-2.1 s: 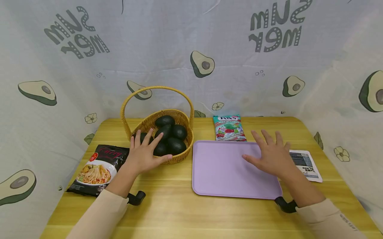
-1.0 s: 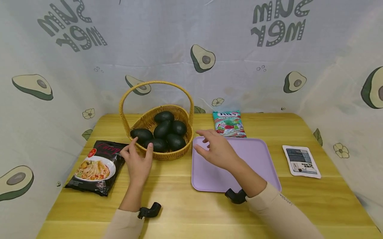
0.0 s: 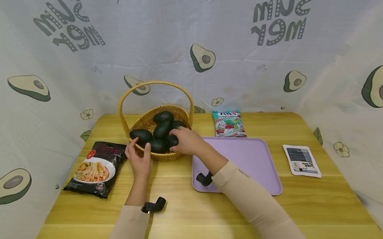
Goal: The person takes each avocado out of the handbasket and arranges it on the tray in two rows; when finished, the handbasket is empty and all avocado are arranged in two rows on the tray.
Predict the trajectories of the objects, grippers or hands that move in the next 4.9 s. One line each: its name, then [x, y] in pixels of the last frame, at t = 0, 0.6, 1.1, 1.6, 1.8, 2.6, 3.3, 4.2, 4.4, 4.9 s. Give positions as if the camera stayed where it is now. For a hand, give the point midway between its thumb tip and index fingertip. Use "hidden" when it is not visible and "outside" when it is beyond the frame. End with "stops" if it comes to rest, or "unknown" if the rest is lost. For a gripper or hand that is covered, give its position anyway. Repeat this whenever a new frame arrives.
dark green avocado: [174, 141] [172, 141] [173, 134] [188, 135] [199, 132] [201, 143] stops
right hand: [176, 143] [176, 142] [176, 134] [195, 131] [207, 128] [209, 138] [207, 138] [207, 139] [207, 137] [192, 138]

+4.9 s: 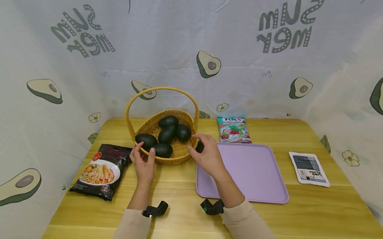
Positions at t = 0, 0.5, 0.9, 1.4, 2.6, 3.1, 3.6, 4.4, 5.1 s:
dark green avocado: [163, 150] [163, 150] [163, 150] [162, 149] [172, 140] [190, 139] [220, 139] [238, 146] [239, 148]
right hand: [197, 142] [175, 147] [169, 149] [167, 150] [180, 141] [198, 141] [228, 139] [245, 143] [248, 143]

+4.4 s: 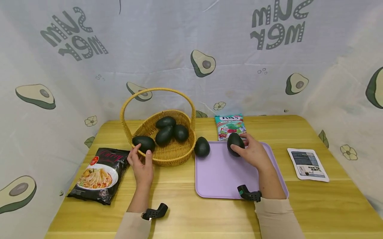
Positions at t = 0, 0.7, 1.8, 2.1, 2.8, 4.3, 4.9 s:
right hand: [243, 141] [245, 141] [244, 143] [244, 142] [246, 142] [246, 141] [240, 133]

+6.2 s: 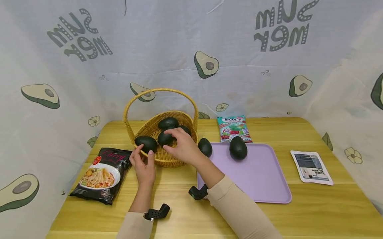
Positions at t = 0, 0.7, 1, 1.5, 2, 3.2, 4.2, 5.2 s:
dark green avocado: [165, 137] [165, 137] [165, 139] [165, 142] [165, 144] [176, 140] [210, 140] [242, 138]
right hand: [170, 141] [168, 135] [168, 135] [168, 142] [167, 143] [178, 137] [214, 136] [249, 133]

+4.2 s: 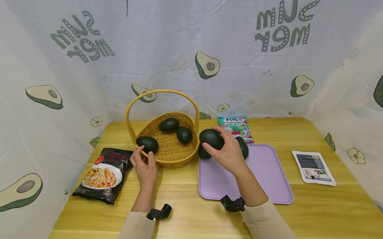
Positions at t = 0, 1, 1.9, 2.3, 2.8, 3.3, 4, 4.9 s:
dark green avocado: [211, 140] [243, 138] [274, 146] [272, 149] stops
right hand: [215, 136] [250, 133] [282, 141] [281, 145] stops

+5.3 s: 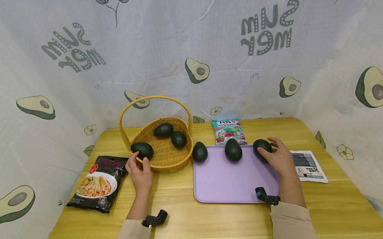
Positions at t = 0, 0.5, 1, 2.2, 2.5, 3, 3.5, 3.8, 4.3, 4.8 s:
right hand: [272, 142] [272, 136] [248, 136] [175, 157] [162, 152] [153, 147] [150, 147] [150, 148] [151, 148] [153, 143]

